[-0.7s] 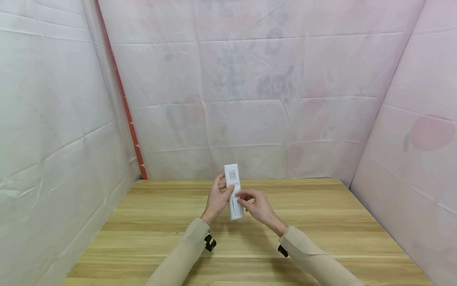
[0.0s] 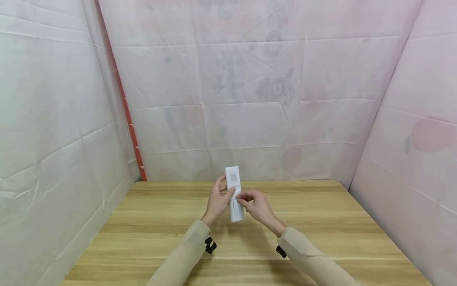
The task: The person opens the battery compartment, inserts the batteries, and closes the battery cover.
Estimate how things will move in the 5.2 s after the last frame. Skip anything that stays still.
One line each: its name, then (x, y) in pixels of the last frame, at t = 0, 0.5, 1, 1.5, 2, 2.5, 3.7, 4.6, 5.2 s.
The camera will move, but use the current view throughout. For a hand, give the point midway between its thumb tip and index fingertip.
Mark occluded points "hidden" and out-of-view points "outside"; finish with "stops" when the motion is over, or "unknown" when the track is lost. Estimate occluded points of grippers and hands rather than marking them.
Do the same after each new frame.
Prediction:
white remote control: (234, 194) (234, 194) (235, 195) (235, 194) (234, 194) (232, 191) (235, 187) (232, 194) (225, 203)
left hand: (238, 183) (237, 182) (238, 184) (239, 183) (238, 182) (234, 181) (237, 179) (239, 186) (234, 193)

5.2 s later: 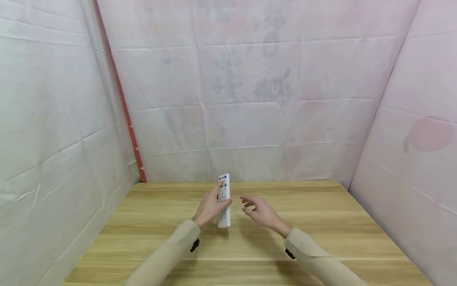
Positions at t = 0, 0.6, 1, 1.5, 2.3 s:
white remote control: (224, 201) (211, 204) (200, 208) (195, 212) hidden
left hand: (234, 191) (222, 195) (211, 200) (205, 205) unknown
right hand: (248, 205) (261, 204) (267, 207) (274, 210) unknown

